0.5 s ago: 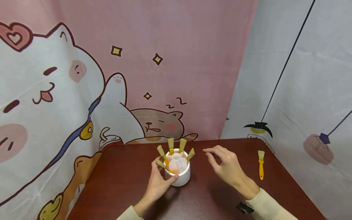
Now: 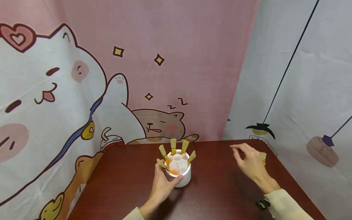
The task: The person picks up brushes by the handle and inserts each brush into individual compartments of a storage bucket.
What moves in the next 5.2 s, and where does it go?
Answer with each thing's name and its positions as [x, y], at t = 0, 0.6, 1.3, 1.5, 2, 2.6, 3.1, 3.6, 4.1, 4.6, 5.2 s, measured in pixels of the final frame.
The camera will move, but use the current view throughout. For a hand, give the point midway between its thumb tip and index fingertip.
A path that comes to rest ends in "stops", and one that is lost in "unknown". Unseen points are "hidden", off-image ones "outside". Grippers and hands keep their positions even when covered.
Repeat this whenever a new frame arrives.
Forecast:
small paintbrush with yellow handle: [264, 163] [263, 164] [263, 166] [263, 166] [262, 164] [253, 159] [245, 158] [234, 157] [225, 158] [217, 159] [206, 162]
right hand: [237, 149] [252, 152] [266, 160] [268, 162] [266, 160] [258, 160] [249, 159] [238, 158] [229, 159] [222, 160] [210, 163]

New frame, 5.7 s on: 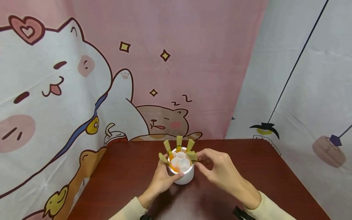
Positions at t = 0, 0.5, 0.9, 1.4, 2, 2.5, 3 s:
small paintbrush with yellow handle: [197, 161] [192, 161] [188, 164] [187, 164] [185, 169] [184, 170] [182, 170]
right hand: [200, 163] [194, 163] [190, 165] [189, 166] [188, 170] stops

